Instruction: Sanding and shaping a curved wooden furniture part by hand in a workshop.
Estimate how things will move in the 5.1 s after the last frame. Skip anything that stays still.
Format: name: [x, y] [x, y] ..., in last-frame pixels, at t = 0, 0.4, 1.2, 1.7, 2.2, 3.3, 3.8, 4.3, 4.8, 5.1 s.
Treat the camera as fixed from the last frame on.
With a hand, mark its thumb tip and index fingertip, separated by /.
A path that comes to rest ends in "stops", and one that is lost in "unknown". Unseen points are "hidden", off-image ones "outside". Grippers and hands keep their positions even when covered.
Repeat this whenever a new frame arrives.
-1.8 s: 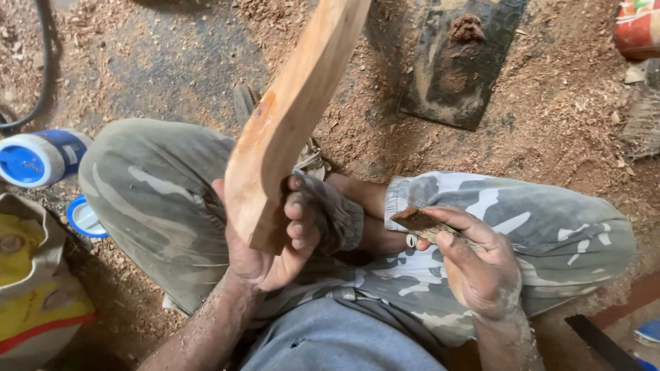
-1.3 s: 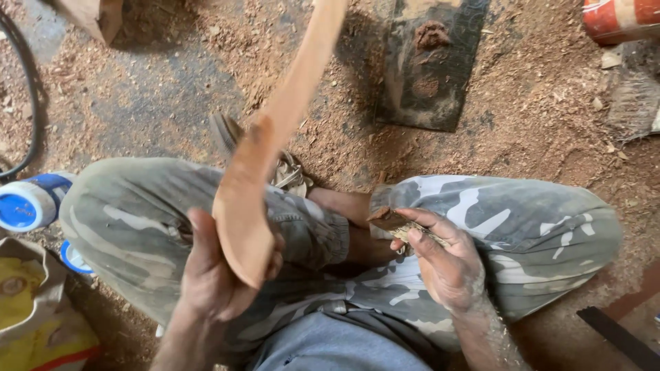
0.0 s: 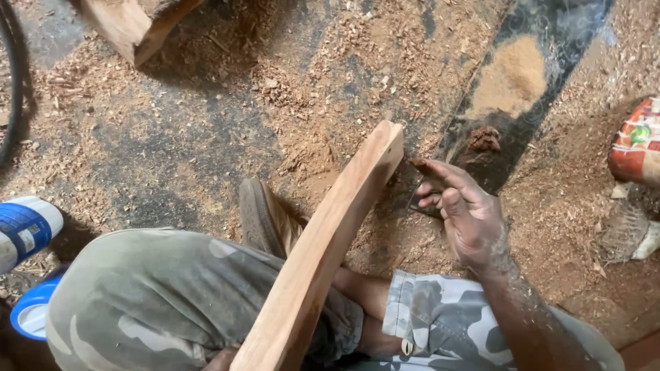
curved wooden furniture leg: [306, 276] [302, 272] outside outside outside outside outside outside outside [288, 328]
small flat putty scraper: [428, 173] [412, 162] [647, 281] [536, 300] outside outside outside outside outside outside
left hand: [39, 357]/[60, 304] [28, 366]/[58, 314] outside/[219, 351] outside outside outside outside outside outside/[422, 324] outside/[317, 249]
right hand: [451, 191]/[434, 166] [428, 186]/[413, 162] outside [539, 333]/[515, 279] outside outside outside outside outside outside

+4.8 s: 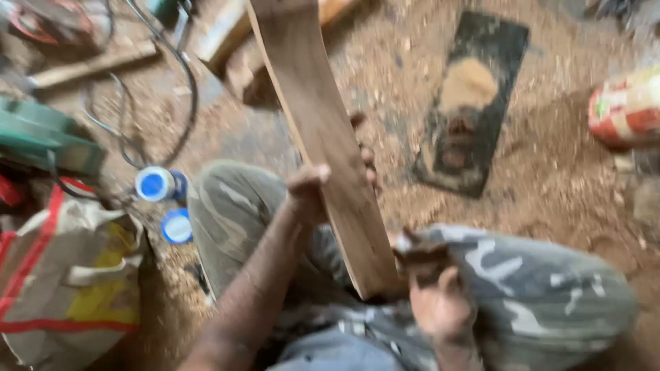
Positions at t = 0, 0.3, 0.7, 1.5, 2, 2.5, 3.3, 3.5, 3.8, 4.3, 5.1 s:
curved wooden furniture leg: [322, 129] [298, 135] [228, 120] [81, 276] [80, 292] [83, 297] [94, 315] [90, 320] [99, 312] [106, 314] [135, 343]
small flat putty scraper: [425, 262] [413, 254] [356, 244] [263, 233] [260, 234] [258, 246] [300, 242] [289, 232] [270, 248] [275, 249] [280, 238]
left hand: [326, 170]/[358, 114] [296, 134]/[316, 115] [218, 140]/[260, 94] [177, 260]/[78, 198] [170, 272]/[68, 223] [168, 279]/[71, 233] [177, 301]/[73, 254] [174, 301]/[70, 260] [184, 282]/[91, 253] [183, 292]/[89, 262] [209, 327]/[105, 299]
right hand: [451, 266]/[426, 244] [442, 260]/[423, 233] [374, 252]/[361, 226] [283, 252]/[269, 229] [282, 253]/[265, 235] [284, 262]/[261, 248] [301, 233]/[297, 230] [308, 243]/[300, 231] [299, 265]/[275, 253] [306, 258]/[279, 251] [298, 244]/[288, 231]

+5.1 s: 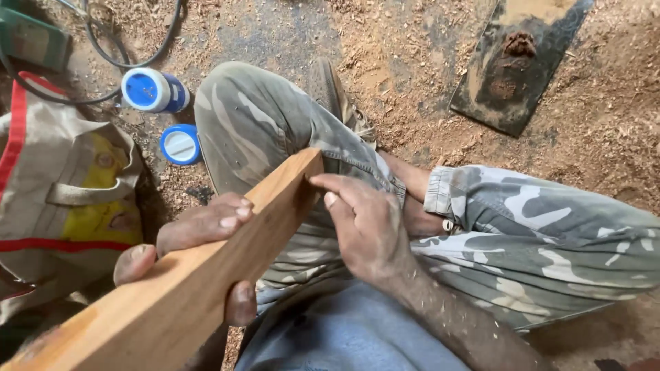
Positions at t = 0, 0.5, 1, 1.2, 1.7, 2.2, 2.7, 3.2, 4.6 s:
curved wooden furniture leg: [165, 304] [123, 277] [120, 274] [121, 258] [114, 262] [107, 281] [115, 282] [115, 248] [129, 102]
small flat putty scraper: [311, 185] [303, 186] [294, 186] [305, 185] [298, 198] [293, 205] [287, 213] [299, 215] [284, 204]
left hand: [246, 286]/[123, 252] [212, 267]/[102, 224] [201, 248]/[93, 203] [207, 250]/[104, 209] [192, 246]/[91, 201] [191, 255]/[80, 218] [203, 254]/[103, 217] [183, 236]/[91, 185] [162, 144]/[154, 51]
right hand: [333, 195]/[319, 179] [325, 225]/[310, 207] [326, 209]/[299, 197] [330, 213]/[302, 198] [326, 216]/[303, 203] [330, 202]/[315, 188] [312, 227]/[297, 212] [324, 235]/[309, 218] [316, 224]/[291, 209]

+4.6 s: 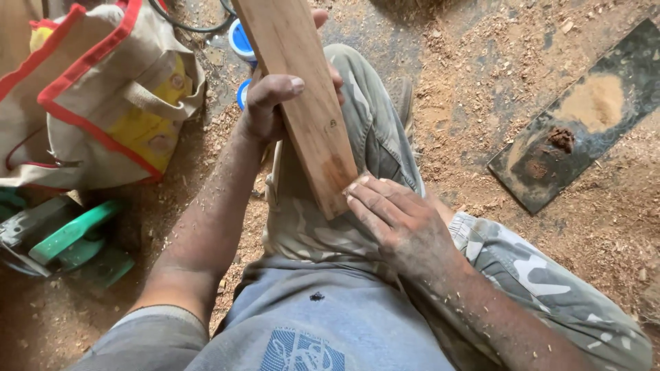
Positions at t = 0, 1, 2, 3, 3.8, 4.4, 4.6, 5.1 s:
curved wooden furniture leg: [284, 41] [522, 17] [596, 91] [562, 138] [495, 123] [495, 146] [497, 160] [506, 174]
small flat putty scraper: [349, 190] [569, 265] [559, 264] outside [527, 122] [620, 189] [605, 166] [563, 161]
left hand: [296, 88]/[319, 12] [554, 63]/[502, 22] [579, 140]/[618, 53] [568, 182]/[565, 110] [486, 190]/[484, 132] [483, 172]/[516, 138] [475, 174]/[525, 156] [485, 187]/[531, 153]
right hand: [367, 220]/[353, 197] [578, 276]/[585, 254] [572, 277]/[572, 259] outside [536, 150]/[550, 125] [641, 207]/[640, 181] [602, 211]/[618, 188] [554, 183]/[555, 163]

